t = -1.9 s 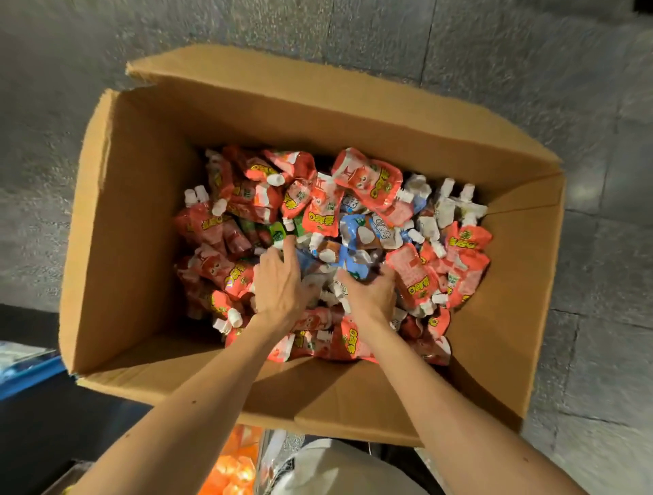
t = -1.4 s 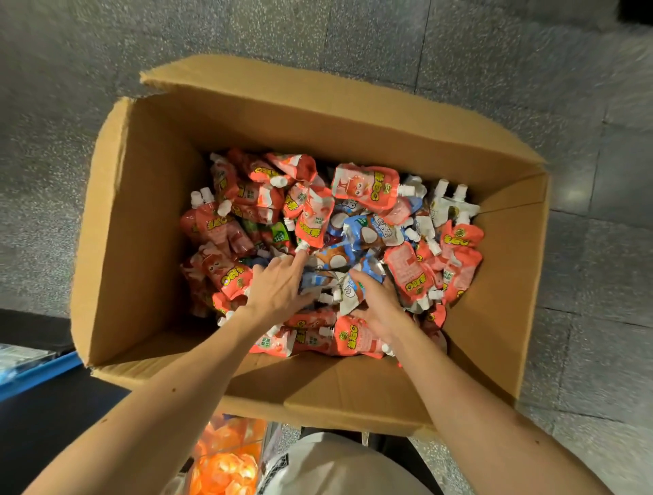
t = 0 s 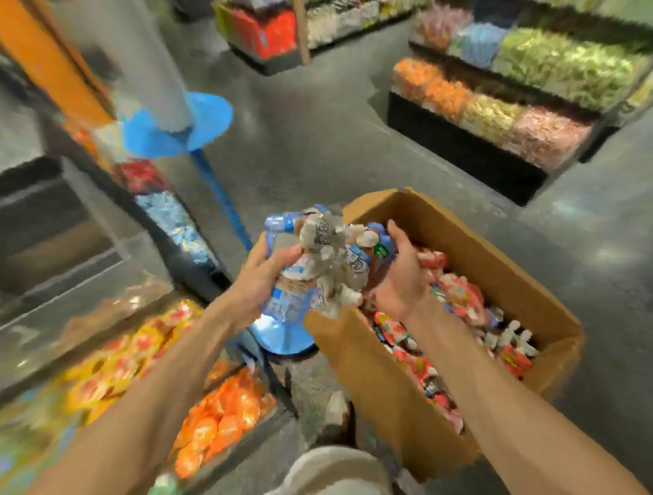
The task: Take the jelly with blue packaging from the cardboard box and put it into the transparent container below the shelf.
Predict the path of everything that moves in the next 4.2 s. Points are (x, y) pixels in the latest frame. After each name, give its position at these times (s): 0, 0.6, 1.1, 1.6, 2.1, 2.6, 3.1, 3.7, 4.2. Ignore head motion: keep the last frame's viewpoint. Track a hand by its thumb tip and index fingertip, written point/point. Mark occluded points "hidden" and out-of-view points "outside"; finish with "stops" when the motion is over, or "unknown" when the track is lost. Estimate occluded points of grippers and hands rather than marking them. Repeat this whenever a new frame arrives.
bunch of blue jelly pouches: (321, 262) outside outside outside outside outside outside (25, 278) (9, 287)
left hand: (303, 255)/(303, 237) outside outside outside outside outside outside outside outside
right hand: (379, 228)/(351, 236) (14, 382)/outside outside outside (27, 321)/(31, 304) (20, 332)/(15, 320) outside (44, 244)/(37, 248) (42, 263)/(19, 238)

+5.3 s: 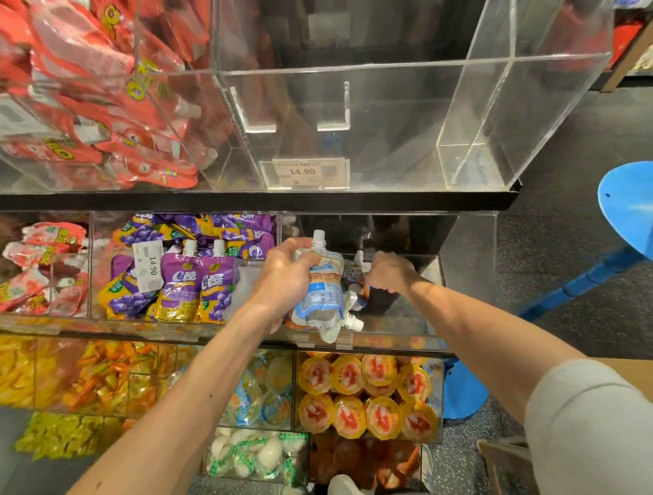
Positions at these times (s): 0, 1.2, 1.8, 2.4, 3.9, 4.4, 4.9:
bunch of blue jelly pouches: (326, 286) (349, 282) (382, 281) (376, 286) (368, 280) (368, 284) (409, 330)
left hand: (313, 250)/(313, 240) (333, 255)/(328, 247) (381, 248)/(388, 238) (344, 248)/(364, 245) (417, 273)/(413, 277) (408, 277)/(408, 276) (554, 426)/(560, 430)
right hand: (364, 276)/(376, 280) (384, 267)/(390, 270) (374, 284)/(381, 272) (399, 284)/(410, 284) (408, 286)/(417, 278) (426, 286)/(424, 278) (551, 471)/(541, 467)

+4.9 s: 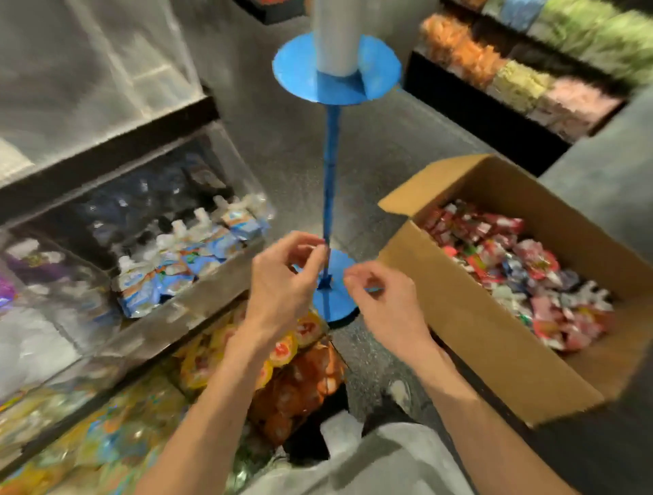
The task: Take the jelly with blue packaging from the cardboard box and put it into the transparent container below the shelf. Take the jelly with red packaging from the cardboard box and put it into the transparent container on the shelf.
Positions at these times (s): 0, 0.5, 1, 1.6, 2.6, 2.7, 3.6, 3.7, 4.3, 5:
bunch of red jelly pouches: (533, 260) (533, 260) (532, 254) (522, 263) (554, 228) (560, 217) outside hidden hidden hidden
left hand: (326, 248)/(327, 246) (543, 302)/(531, 296) (510, 262)/(498, 232) (488, 260)/(508, 243) (545, 200)/(535, 198) (553, 191)/(546, 189) unknown
right hand: (346, 277)/(342, 280) (569, 314)/(566, 315) (549, 273)/(567, 270) (537, 263)/(546, 264) (567, 244)/(590, 253) (579, 231)/(587, 240) (164, 487)/(166, 428) outside unknown

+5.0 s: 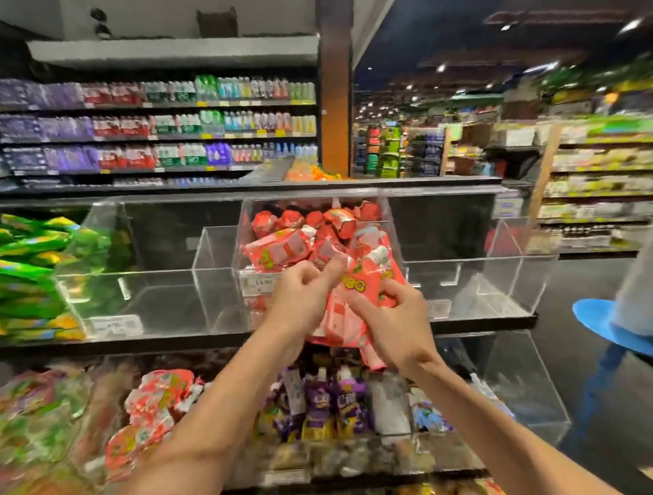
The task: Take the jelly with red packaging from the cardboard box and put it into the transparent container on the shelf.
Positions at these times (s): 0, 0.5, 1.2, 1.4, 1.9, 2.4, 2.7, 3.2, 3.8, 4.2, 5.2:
bunch of red jelly pouches: (352, 301) (418, 256) (451, 255) (448, 260) (450, 266) (426, 248) (440, 261) (443, 272) (426, 258) (381, 245) (342, 200)
left hand: (342, 254)/(327, 285) (369, 201)/(366, 177) (379, 232)/(395, 223) (372, 241)/(390, 229) (386, 245)/(393, 238) (412, 250)/(415, 219) (387, 209)/(367, 220) (388, 249)/(367, 241) (380, 238)/(398, 224) (382, 257)/(376, 230) (262, 187)/(252, 186)
right hand: (347, 291)/(354, 302) (410, 240)/(410, 252) (447, 236)/(445, 241) (446, 241)/(445, 245) (443, 246)/(442, 256) (436, 197)/(417, 231) (449, 213)/(437, 240) (447, 227)/(437, 251) (421, 232)/(418, 240) (381, 226)/(378, 216) (351, 210)/(354, 198)

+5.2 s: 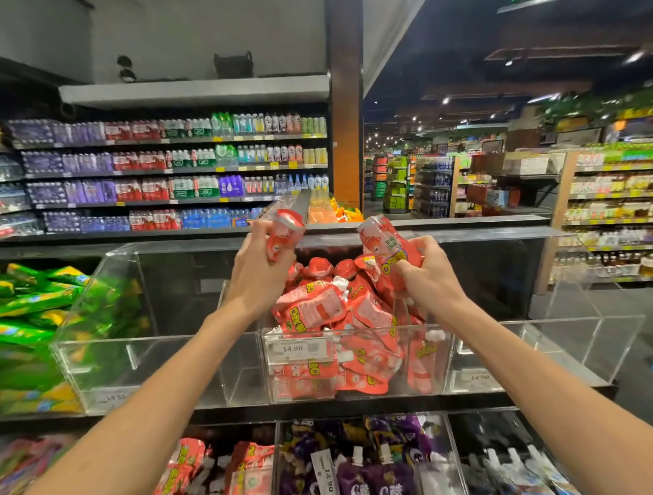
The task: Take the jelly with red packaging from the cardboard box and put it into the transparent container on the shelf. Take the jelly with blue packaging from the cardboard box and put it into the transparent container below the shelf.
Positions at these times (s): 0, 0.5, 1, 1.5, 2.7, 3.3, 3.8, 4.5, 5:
bunch of red jelly pouches: (386, 253) (381, 262) (344, 254) (303, 289) (309, 271) hidden hidden hidden hidden
left hand: (294, 239)/(283, 238) (316, 271)/(319, 257) (320, 264)/(322, 223) (281, 305)/(273, 301) (283, 280)/(290, 278) outside outside outside outside
right hand: (395, 263)/(399, 250) (393, 269)/(393, 255) (366, 260)/(360, 244) (315, 287)/(308, 281) (329, 263)/(324, 268) outside unknown

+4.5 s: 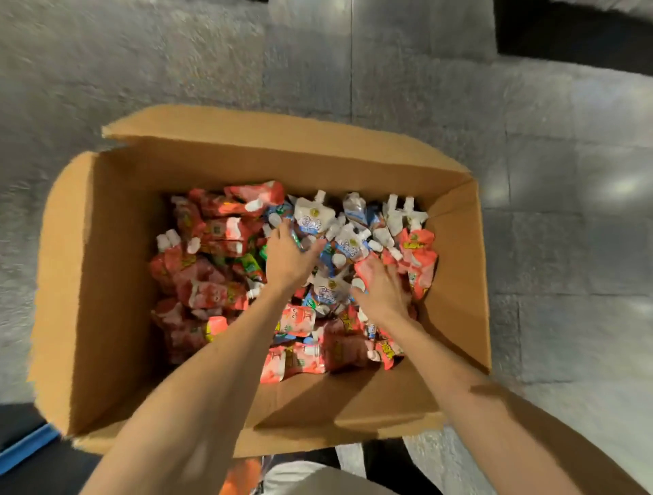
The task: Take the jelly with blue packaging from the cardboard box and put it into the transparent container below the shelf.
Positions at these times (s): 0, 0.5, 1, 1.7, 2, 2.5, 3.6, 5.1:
bunch of blue jelly pouches: (332, 255) (337, 257) (313, 271) (294, 307) outside hidden hidden hidden
bunch of red jelly pouches: (375, 270) (380, 272) (337, 338) (347, 302) (349, 392) hidden hidden hidden
left hand: (324, 237)/(287, 220) (339, 259)/(333, 230) (315, 281)/(310, 260) (308, 305)/(302, 292) outside unknown
right hand: (352, 288)/(369, 259) (371, 284)/(380, 257) (334, 362)/(332, 331) (338, 280)/(365, 257) (325, 456)/(308, 339) unknown

